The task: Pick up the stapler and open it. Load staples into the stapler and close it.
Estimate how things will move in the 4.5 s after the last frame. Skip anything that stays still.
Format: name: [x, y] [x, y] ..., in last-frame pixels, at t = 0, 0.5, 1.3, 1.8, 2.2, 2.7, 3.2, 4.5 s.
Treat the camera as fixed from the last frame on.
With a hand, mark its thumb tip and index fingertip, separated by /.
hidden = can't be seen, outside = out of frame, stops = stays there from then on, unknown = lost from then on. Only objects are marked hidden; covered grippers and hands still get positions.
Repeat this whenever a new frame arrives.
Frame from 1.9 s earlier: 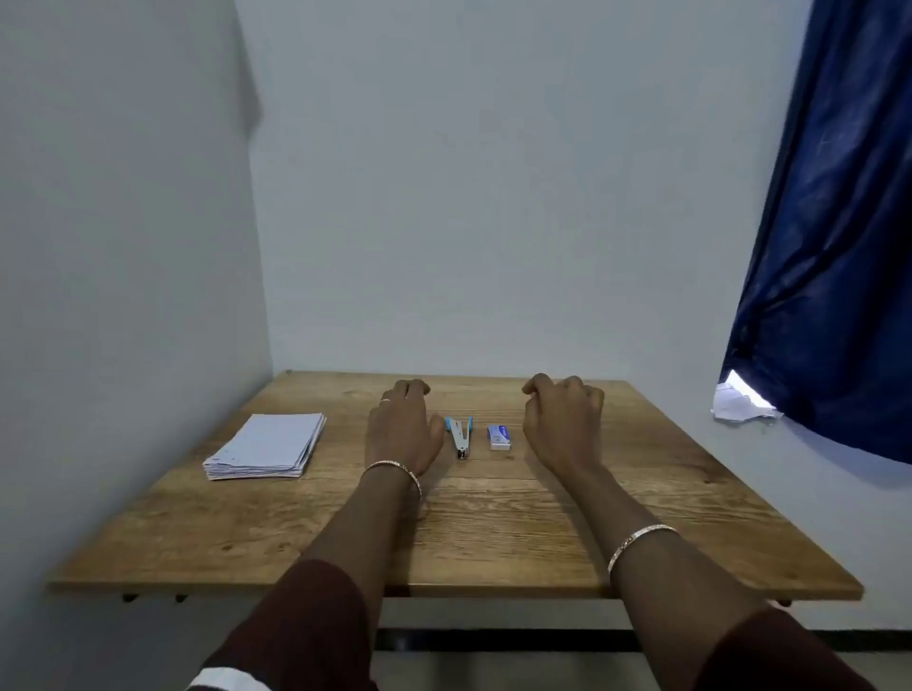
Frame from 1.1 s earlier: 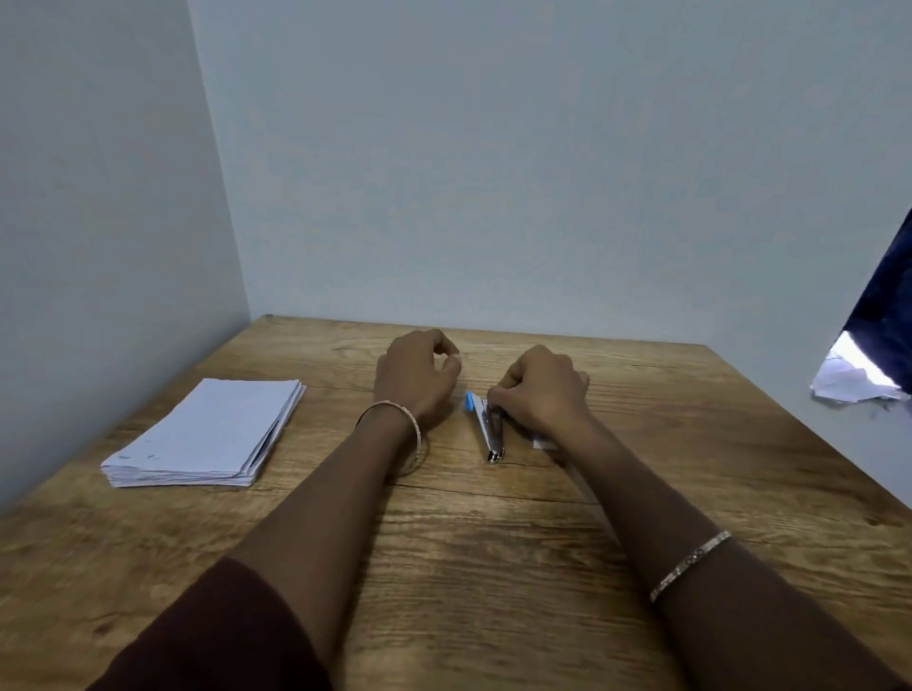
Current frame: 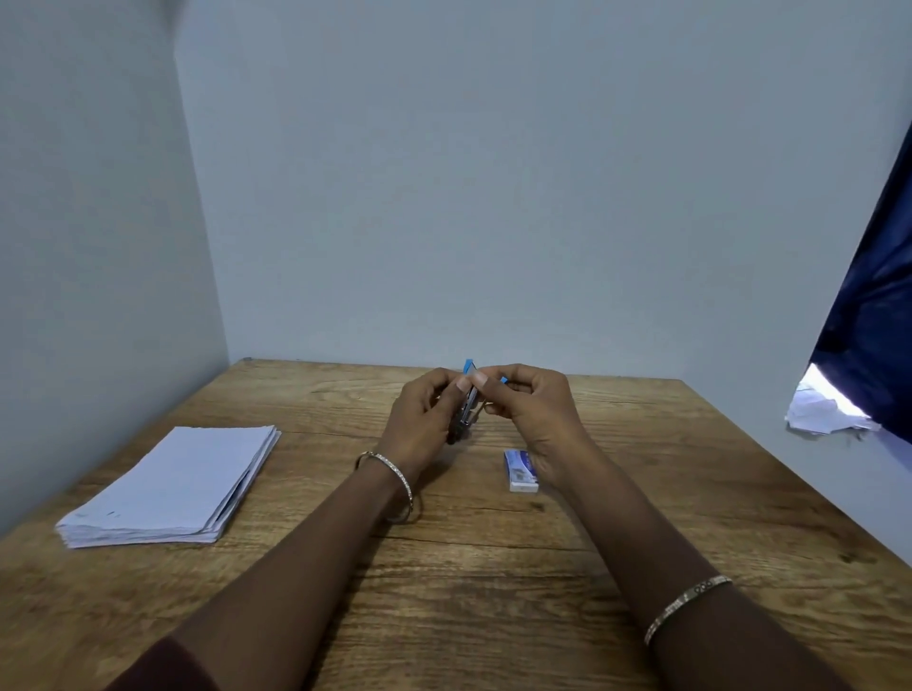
blue and silver stapler: [472, 400] [478, 392] [472, 393] [463, 428] [450, 436] [442, 442] [439, 443] [461, 432]
left hand: [464, 376]/[473, 390] [462, 371]/[467, 388] [412, 345]/[459, 381] [462, 369]/[505, 412] [465, 384]/[479, 408] [448, 394]/[467, 411] [438, 398]/[455, 409] [461, 381]/[484, 398]
right hand: [472, 378]/[475, 379] [478, 373]/[476, 377] [525, 355]/[514, 353] [515, 361]/[511, 330] [493, 363]/[491, 338] [464, 395]/[447, 377] [454, 404]/[454, 396] [469, 407]/[488, 389]

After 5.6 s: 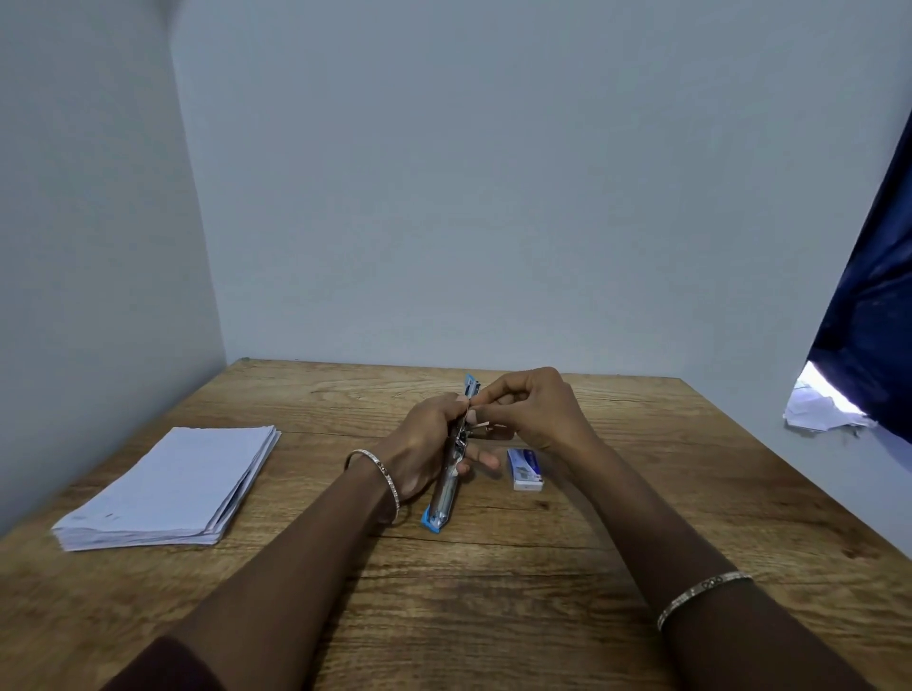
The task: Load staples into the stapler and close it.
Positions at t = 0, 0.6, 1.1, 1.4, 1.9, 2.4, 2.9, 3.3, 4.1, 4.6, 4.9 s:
blue and silver stapler: [453, 454] [448, 447] [444, 449] [446, 452] [445, 451] [447, 452] [447, 446] [437, 440] [435, 438] [435, 433] [441, 432]
small blue and white staple box: [524, 469] [524, 469] [524, 469] [524, 469] [524, 469] [505, 409] [490, 403] [477, 394] [470, 387] stops
small metal staple piece: hidden [475, 415] [542, 427] [550, 448] stops
left hand: [461, 401]/[488, 412] [455, 400]/[474, 413] [462, 387]/[474, 411] [472, 418]/[476, 412] [475, 422]/[477, 410] [487, 411]/[489, 402] [483, 388]/[475, 394] [463, 380]/[453, 389] [460, 378]/[453, 380] [461, 378]/[455, 378] [467, 380]/[458, 378]
right hand: [469, 419]/[476, 409] [468, 407]/[475, 408] [553, 425]/[537, 409] [554, 450]/[545, 437] [524, 495]/[511, 442] [504, 436]/[505, 381] [490, 438]/[494, 368] [489, 425]/[498, 398] [501, 414]/[498, 404] [507, 394]/[504, 395] [501, 410]/[496, 407]

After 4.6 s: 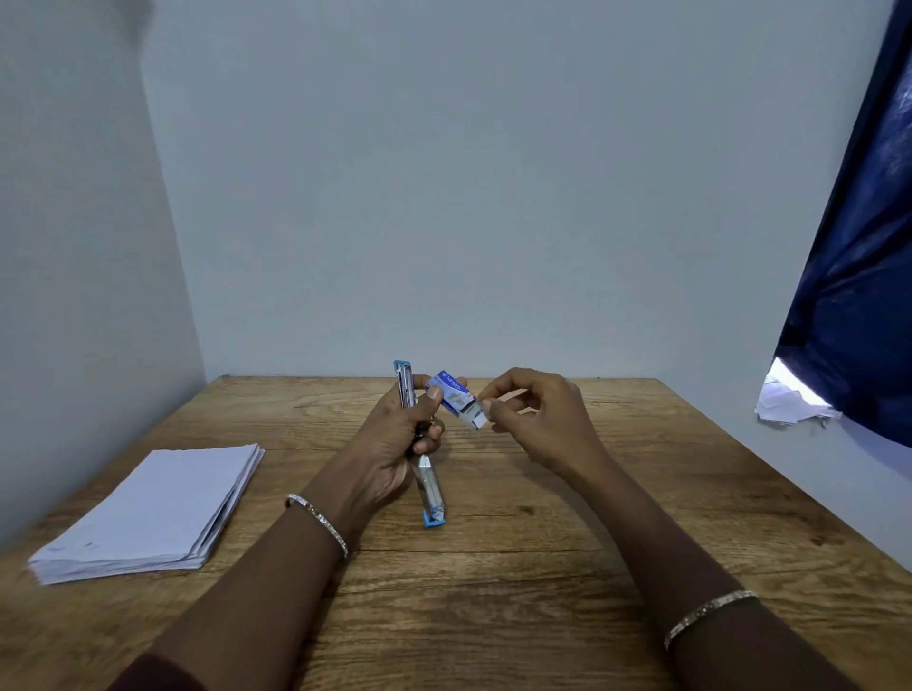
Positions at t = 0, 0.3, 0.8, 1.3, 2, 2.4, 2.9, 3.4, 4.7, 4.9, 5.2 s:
blue and silver stapler: [419, 445] [426, 443] [433, 449] [429, 455] [428, 454] [429, 455] [424, 455] [427, 461] [424, 462] [424, 461] [432, 464]
small blue and white staple box: [455, 395] [456, 396] [464, 405] [459, 409] [457, 410] [458, 413] [454, 410] [458, 409] [487, 458] [493, 466] [493, 466]
short strip of staples: hidden hidden hidden hidden hidden [477, 428] hidden hidden hidden [486, 418] [456, 407]
left hand: [443, 389]/[437, 389] [449, 390]/[440, 389] [460, 396]/[451, 395] [452, 401]/[445, 403] [452, 401]/[444, 402] [452, 403]/[447, 403] [445, 404]/[450, 393] [457, 406]/[458, 395] [427, 389]/[448, 409] [427, 385]/[445, 404] [433, 390]/[459, 408]
right hand: [488, 403]/[486, 404] [484, 419]/[479, 416] [475, 427]/[482, 426] [477, 427]/[482, 432] [479, 431]/[476, 425] [475, 439]/[478, 434] [492, 406]/[494, 392] [478, 429]/[473, 419] [485, 446]/[480, 444] [493, 416]/[486, 415] [465, 411]/[460, 401]

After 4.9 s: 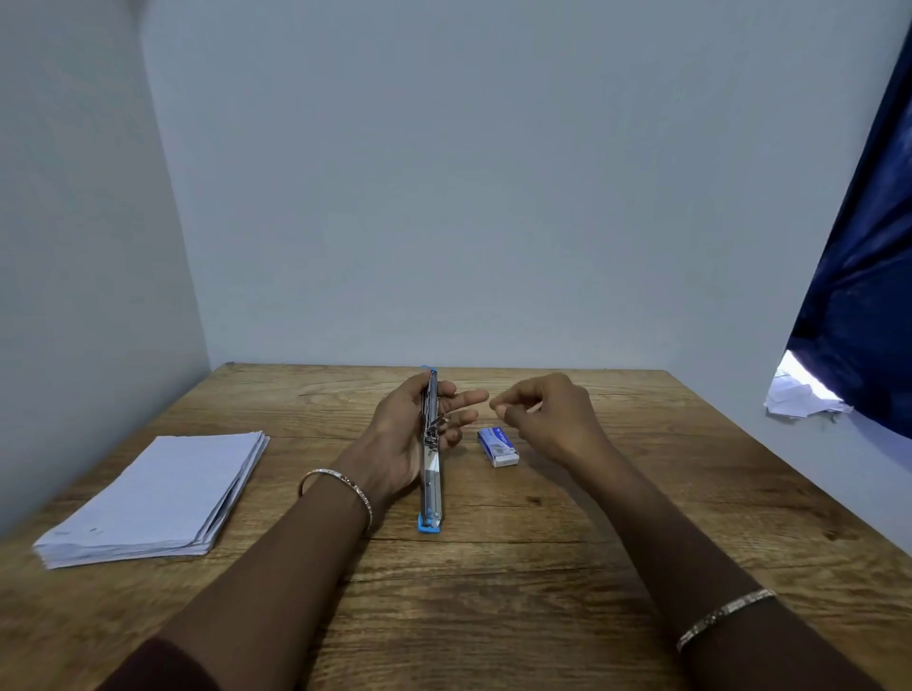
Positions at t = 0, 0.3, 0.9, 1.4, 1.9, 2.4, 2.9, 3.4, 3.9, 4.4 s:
blue and silver stapler: [430, 450] [437, 454] [456, 459] [466, 465] [472, 465] [476, 468] [465, 469] [455, 453] [469, 457] [453, 443]
short strip of staples: [493, 407] [463, 396] [457, 422] hidden hidden hidden hidden hidden hidden hidden
left hand: [433, 373]/[452, 393] [439, 378]/[466, 397] [455, 388]/[477, 403] [473, 390]/[504, 402] [484, 389]/[520, 395] [493, 415]/[520, 418] [484, 418]/[514, 420] [454, 407]/[488, 412] [470, 402]/[498, 403] [447, 394]/[477, 389]
right hand: [500, 406]/[493, 404] [472, 400]/[467, 390] [463, 430]/[462, 419] [466, 447]/[472, 428] [472, 416]/[478, 414] [489, 412]/[494, 409] [490, 411]/[501, 406] [465, 426]/[459, 401] [469, 397]/[468, 392] [498, 409]/[472, 389]

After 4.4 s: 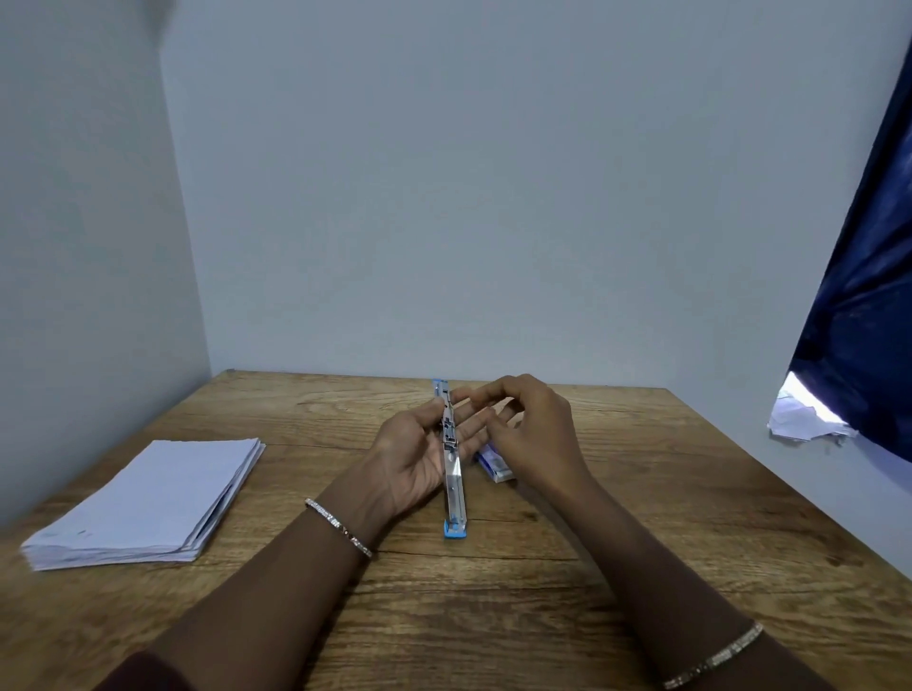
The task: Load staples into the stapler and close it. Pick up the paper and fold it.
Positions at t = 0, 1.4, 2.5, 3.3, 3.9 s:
blue and silver stapler: [450, 456] [474, 382] [476, 411] [435, 465] [453, 482]
left hand: [446, 406]/[476, 402] [483, 396]/[486, 368] [429, 370]/[447, 372] [394, 399]/[415, 416] [231, 491]/[241, 478]
right hand: [497, 422]/[470, 401] [473, 407]/[466, 392] [454, 406]/[471, 421] [417, 458]/[453, 469] [318, 484]/[317, 481]

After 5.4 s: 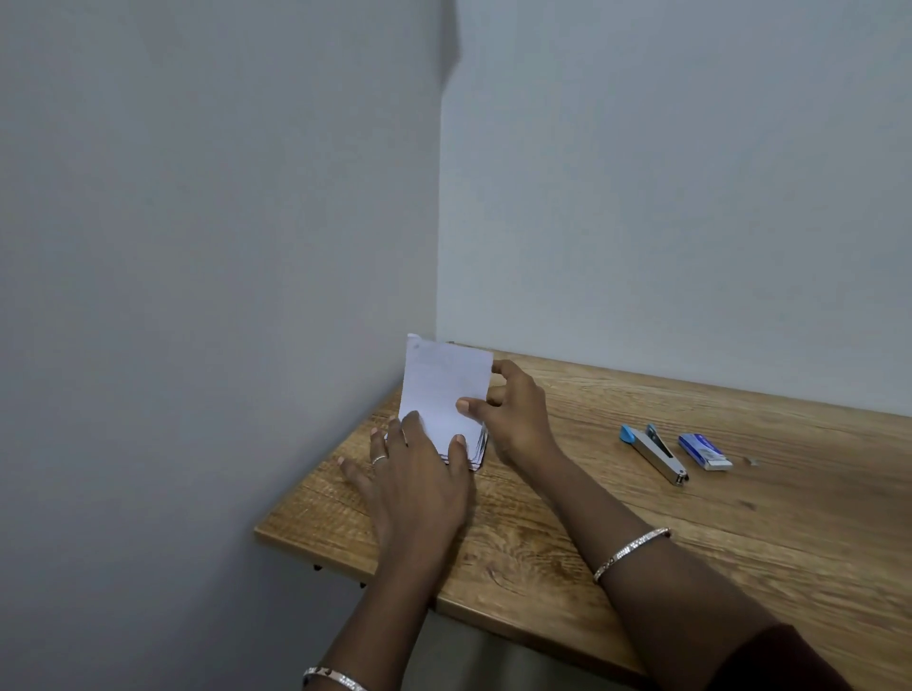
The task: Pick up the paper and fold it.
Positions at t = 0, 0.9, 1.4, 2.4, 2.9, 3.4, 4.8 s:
white paper sheet with printed text: [445, 396] [630, 392] [673, 416] [655, 410] [657, 412] [654, 416] [681, 428]
left hand: [455, 434]/[414, 414] [598, 374]/[562, 345] [632, 403]/[646, 397] [637, 394]/[627, 376] [644, 396]/[632, 374] [662, 400]/[647, 397] [654, 394]/[659, 404]
right hand: [461, 405]/[480, 368] [646, 384]/[657, 369] [706, 403]/[701, 391] [703, 392]/[709, 392] [676, 406]/[670, 399] [668, 411]/[665, 400] [687, 398]/[690, 403]

